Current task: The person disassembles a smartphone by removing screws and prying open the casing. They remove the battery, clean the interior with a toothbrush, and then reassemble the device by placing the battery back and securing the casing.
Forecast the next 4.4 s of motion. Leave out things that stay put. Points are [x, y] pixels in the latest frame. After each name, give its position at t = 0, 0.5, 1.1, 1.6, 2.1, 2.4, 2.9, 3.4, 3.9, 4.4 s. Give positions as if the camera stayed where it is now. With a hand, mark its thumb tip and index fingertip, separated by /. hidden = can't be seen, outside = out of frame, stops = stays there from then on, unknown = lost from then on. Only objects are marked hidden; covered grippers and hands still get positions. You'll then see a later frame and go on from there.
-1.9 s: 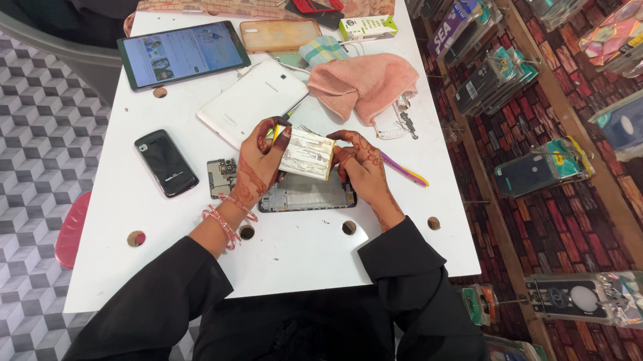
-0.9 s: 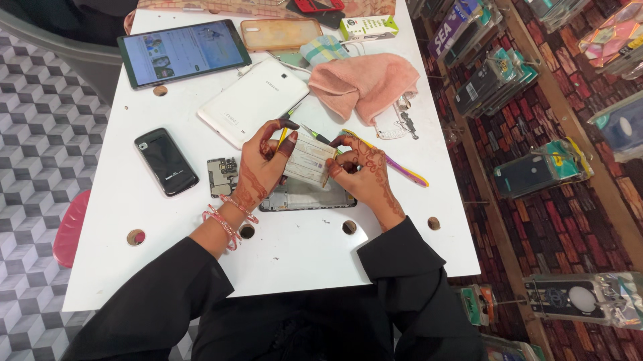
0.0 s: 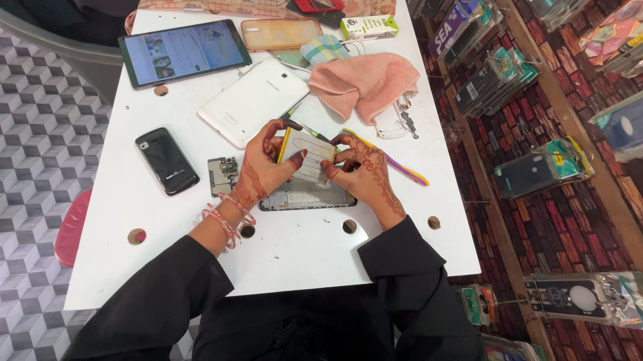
silver phone battery with yellow edges: [306, 155] [307, 155] [319, 159] [253, 145] [245, 142] [247, 138] [261, 145] stops
yellow and purple toothbrush: [389, 160] [389, 160] [389, 160] [389, 160] [382, 159] [377, 138] [343, 165] [338, 170] [350, 184] [396, 170]
left hand: [302, 157]/[297, 129] [302, 155]/[295, 129] [320, 187]/[315, 139] [236, 123]/[267, 128] [227, 111]/[266, 110] [252, 121]/[257, 91] [278, 171]/[270, 119] stops
right hand: [323, 167]/[333, 161] [324, 170]/[331, 151] [340, 151]/[337, 146] [367, 145]/[371, 133] [366, 153]/[369, 145] [368, 133]/[372, 127] [326, 172]/[324, 164] [317, 174]/[323, 174] [335, 190]/[336, 185] [377, 176]/[378, 173]

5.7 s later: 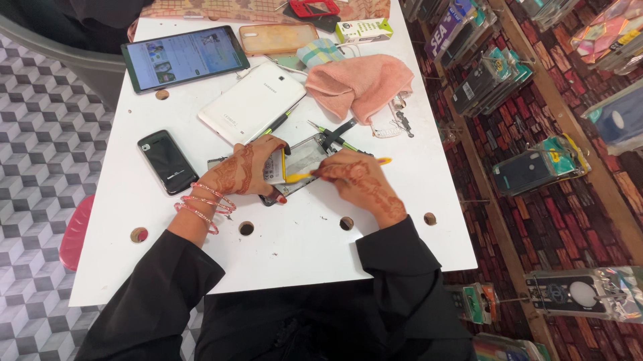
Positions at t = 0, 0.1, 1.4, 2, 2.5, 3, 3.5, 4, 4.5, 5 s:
silver phone battery with yellow edges: [271, 165] [271, 166] [272, 162] [272, 164] [261, 167] [263, 168] [262, 167] [264, 166] [259, 168] [259, 171]
yellow and purple toothbrush: [338, 169] [333, 166] [362, 170] [341, 171] [321, 173] [326, 178] [329, 178] [319, 182] [309, 179] [318, 167]
opened smartphone chassis: [302, 165] [302, 166] [305, 167] [305, 168] [303, 171] [303, 180] [302, 180] [302, 179] [298, 180] [303, 186]
left hand: [280, 202]/[284, 148] [281, 204]/[281, 148] [286, 200]/[272, 147] [286, 201]/[270, 147] [271, 204]/[269, 147] [265, 200]/[270, 155] [266, 200]/[270, 151] [264, 196]/[268, 148] [259, 207]/[267, 150] [265, 213]/[270, 155]
right hand: [327, 177]/[317, 172] [316, 175]/[308, 171] [344, 171]/[341, 170] [329, 173]/[320, 166] [319, 182]/[289, 170] [324, 183]/[310, 176] [333, 187]/[318, 182] [324, 189]/[314, 185] [314, 187]/[300, 181] [312, 176]/[301, 167]

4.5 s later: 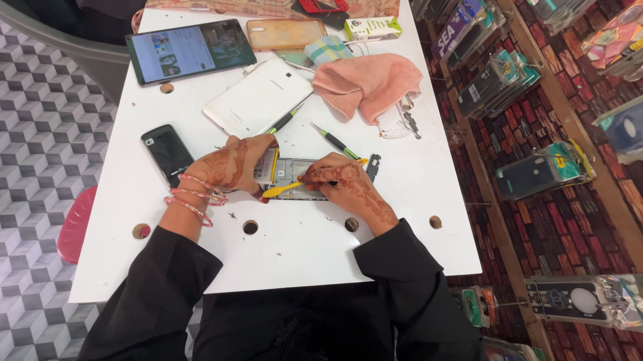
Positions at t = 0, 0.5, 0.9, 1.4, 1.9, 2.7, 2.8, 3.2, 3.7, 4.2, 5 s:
silver phone battery with yellow edges: [264, 165] [264, 169] [266, 173] [265, 173] [265, 171] [265, 170] [264, 170] [264, 170] [264, 171] [259, 171] [295, 143]
yellow and purple toothbrush: [314, 178] [324, 166] [333, 164] [334, 181] [339, 162] [339, 159] [335, 163] [343, 164] [337, 165] [409, 152] [409, 161]
black flex cable with small board: [373, 166] [373, 166] [373, 166] [373, 166] [373, 166] [373, 166] [373, 166] [373, 166] [373, 166] [373, 166] [348, 170]
left hand: [263, 204]/[272, 147] [269, 211]/[275, 152] [273, 207]/[273, 150] [272, 202]/[271, 148] [268, 197]/[267, 146] [268, 197]/[267, 148] [268, 198]/[265, 147] [268, 197]/[266, 144] [269, 197]/[267, 144] [275, 181]/[274, 145] [280, 133]/[276, 114]
right hand: [319, 186]/[305, 180] [317, 174]/[307, 166] [327, 172]/[316, 162] [325, 192]/[326, 185] [330, 168]/[323, 157] [338, 164]/[320, 153] [330, 168]/[316, 160] [340, 165]/[323, 161] [337, 167]/[319, 161] [409, 144]/[411, 137] [352, 144]/[345, 171]

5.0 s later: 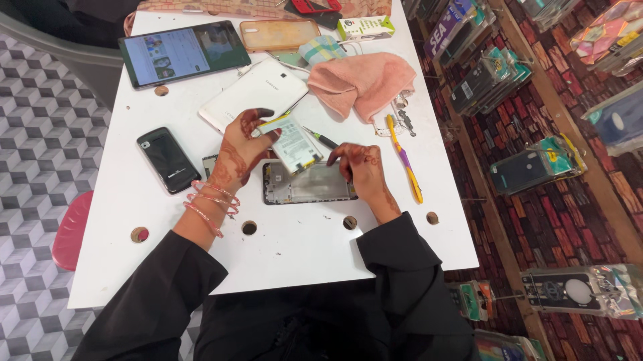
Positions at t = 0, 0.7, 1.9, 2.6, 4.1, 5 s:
silver phone battery with yellow edges: [292, 143] [290, 146] [321, 141] [321, 168] [323, 180] [320, 182]
black flex cable with small board: [347, 168] [356, 173] [352, 176] hidden [356, 171] [370, 160]
left hand: [277, 134]/[272, 115] [262, 130]/[267, 135] [291, 139]/[290, 146] [305, 150]/[311, 137] [300, 175]/[286, 156] [300, 177]/[285, 157]
right hand: [349, 143]/[343, 170] [339, 144]/[349, 137] [349, 132]/[345, 132] [336, 165]/[337, 160] [359, 141]/[345, 132] [324, 166]/[323, 157]

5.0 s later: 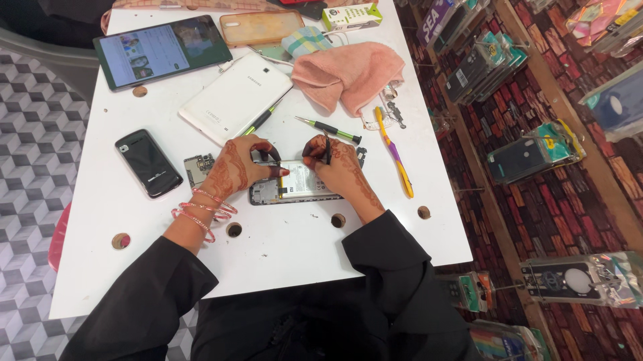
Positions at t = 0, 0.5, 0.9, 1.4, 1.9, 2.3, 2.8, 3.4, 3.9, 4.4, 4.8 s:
phone motherboard with metal shields: [200, 170] [200, 170] [203, 174] [207, 178] [222, 178] [261, 179] [259, 181] [261, 180] [262, 178] [277, 182] [264, 179]
left hand: [285, 176]/[269, 155] [287, 177]/[271, 163] [271, 167]/[254, 155] [214, 178]/[189, 159] [226, 162]/[213, 154] [269, 161]/[252, 152] [258, 208]/[260, 161] [261, 197]/[267, 156] [264, 158]/[265, 146] [279, 165]/[279, 154] [266, 157]/[270, 147]
right hand: [308, 163]/[307, 154] [299, 214]/[299, 163] [298, 208]/[300, 165] [292, 209]/[302, 166] [291, 198]/[300, 164] [291, 193]/[299, 164] [294, 189]/[300, 165] [309, 155]/[305, 153] [305, 154]/[307, 156] [306, 154]/[310, 161] [308, 155]/[312, 160]

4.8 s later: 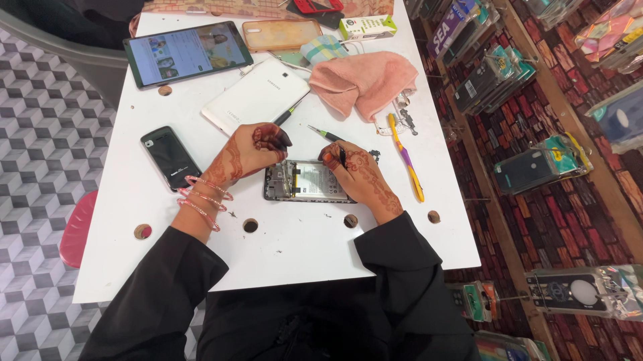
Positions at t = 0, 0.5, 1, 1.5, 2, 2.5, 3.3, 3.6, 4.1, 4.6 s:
phone motherboard with metal shields: [281, 178] [280, 175] [270, 185] [279, 179] [275, 180] [278, 177] stops
left hand: [283, 156]/[287, 147] [281, 152]/[281, 146] [270, 181]/[277, 164] [271, 176]/[270, 155] [263, 206]/[270, 162] [275, 200]/[271, 155] [281, 181]/[271, 155] stops
right hand: [324, 156]/[327, 161] [325, 154]/[326, 161] [326, 155]/[327, 162] [325, 154]/[326, 162] [325, 153]/[326, 160] [324, 153]/[325, 161] [302, 170]/[296, 166] [298, 183]/[293, 174] [306, 187]/[292, 179] [305, 189]/[292, 182]

